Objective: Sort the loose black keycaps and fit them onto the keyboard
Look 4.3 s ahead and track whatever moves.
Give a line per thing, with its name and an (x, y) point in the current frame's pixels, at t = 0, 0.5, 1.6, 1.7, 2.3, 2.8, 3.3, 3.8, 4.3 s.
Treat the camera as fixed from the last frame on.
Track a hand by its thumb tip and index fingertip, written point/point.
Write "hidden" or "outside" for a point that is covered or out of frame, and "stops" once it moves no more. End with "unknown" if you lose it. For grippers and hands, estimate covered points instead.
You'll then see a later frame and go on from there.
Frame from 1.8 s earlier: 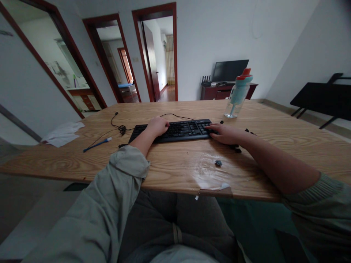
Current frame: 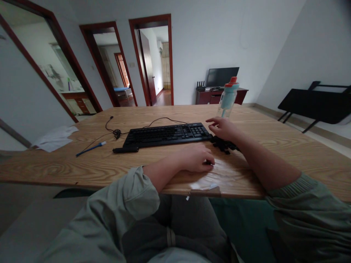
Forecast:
black keycap: (208, 162) (163, 127) stops
left hand: (213, 168)/(214, 167) (168, 128)/(166, 128) (165, 129)/(166, 129) stops
right hand: (209, 126)/(205, 122) (210, 127)/(206, 125) (209, 129)/(205, 128) (209, 129)/(205, 128) (208, 132)/(204, 130) stops

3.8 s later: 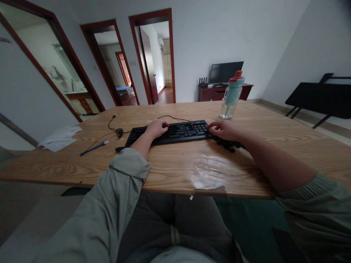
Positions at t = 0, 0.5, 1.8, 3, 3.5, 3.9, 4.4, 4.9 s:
right hand: (210, 131)/(206, 130) (210, 131)/(206, 130) (210, 132)/(207, 131) (226, 126)/(224, 125) (237, 134)/(234, 135) (228, 132)/(231, 134) (230, 132)/(229, 134) (224, 130)/(225, 132)

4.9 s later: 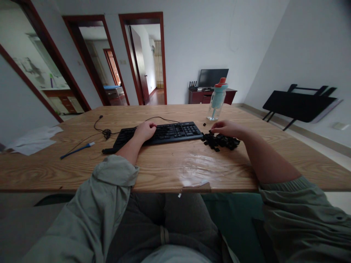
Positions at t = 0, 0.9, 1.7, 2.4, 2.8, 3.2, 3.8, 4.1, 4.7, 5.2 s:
black keycap: (211, 131) (190, 132) (162, 119) (168, 125) (167, 125) hidden hidden hidden hidden hidden
black keycap: (204, 124) hidden (204, 125) (188, 121) (188, 130) (186, 134) (186, 135) (186, 134) (186, 134) hidden
left hand: (155, 128)/(157, 128) (190, 138)/(193, 129) (165, 122)/(164, 118) (170, 128)/(171, 124) (170, 128)/(171, 124) (170, 128)/(171, 125) (170, 128)/(171, 125) (170, 128)/(171, 125) (170, 129)/(172, 125) (175, 134)/(175, 130)
right hand: (210, 131)/(212, 133) (191, 132)/(193, 133) (203, 129)/(202, 128) (189, 124)/(187, 118) (186, 132)/(184, 130) (187, 137)/(183, 136) (187, 137)/(184, 137) (186, 135)/(184, 135) (186, 137)/(183, 138) (187, 138)/(183, 139)

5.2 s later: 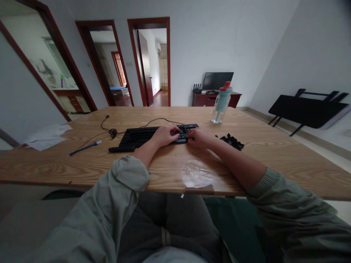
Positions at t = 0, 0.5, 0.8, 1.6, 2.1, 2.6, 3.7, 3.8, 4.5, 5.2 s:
black keycap: hidden hidden hidden hidden hidden (174, 145) (177, 152) (176, 152) (167, 154) (167, 154)
black keycap: hidden hidden hidden hidden hidden hidden hidden hidden (207, 145) (190, 149)
pile of black keycaps: (230, 142) (230, 142) (222, 143) (218, 150) (215, 151) (218, 147) stops
left hand: (178, 136)/(179, 132) (180, 142)/(183, 138) (180, 141)/(183, 137) (176, 140)/(177, 136) (172, 139)/(174, 136) (174, 151)/(175, 148) (174, 156)/(178, 154) (174, 155)/(177, 153) (164, 155)/(167, 152) (169, 130)/(173, 124)
right hand: (190, 139)/(187, 140) (220, 127)/(220, 128) (219, 128)/(216, 133) (203, 146)/(202, 135) (208, 137)/(206, 136) (220, 142)/(222, 143) (211, 145)/(210, 145) (210, 145)/(209, 144) (209, 148)/(205, 146) (174, 153)/(173, 153)

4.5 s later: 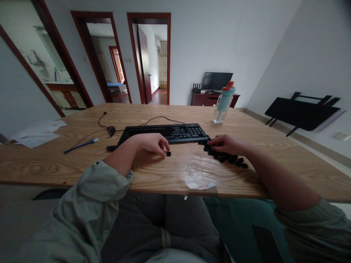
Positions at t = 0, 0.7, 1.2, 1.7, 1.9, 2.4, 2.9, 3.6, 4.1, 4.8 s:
black keycap: (208, 145) (191, 149) (177, 152) (175, 153) (175, 153) (178, 153) (178, 151) (177, 149) (183, 135) (188, 130)
left hand: (165, 155)/(168, 151) (171, 129)/(175, 123) (165, 129)/(169, 121) (166, 129)/(169, 126) (166, 130)/(169, 126) stops
right hand: (211, 148)/(206, 146) (176, 152)/(174, 153) (183, 148)/(176, 148) (181, 154)/(172, 152) (181, 155)/(175, 153) (183, 154)/(177, 153) (182, 151)/(175, 149) (179, 152)/(178, 149) (186, 138)/(181, 136) (189, 131)/(186, 131)

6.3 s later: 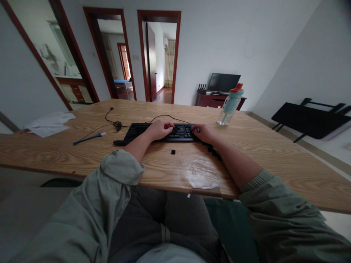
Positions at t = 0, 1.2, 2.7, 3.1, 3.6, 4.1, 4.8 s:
black keycap: hidden hidden hidden hidden hidden (205, 143) (192, 148)
right hand: (194, 132)/(191, 131) (193, 132)/(190, 131) (194, 133)/(190, 132) (194, 134)/(189, 132) (198, 133)/(191, 131) (209, 135)/(208, 136) (197, 149)/(194, 147)

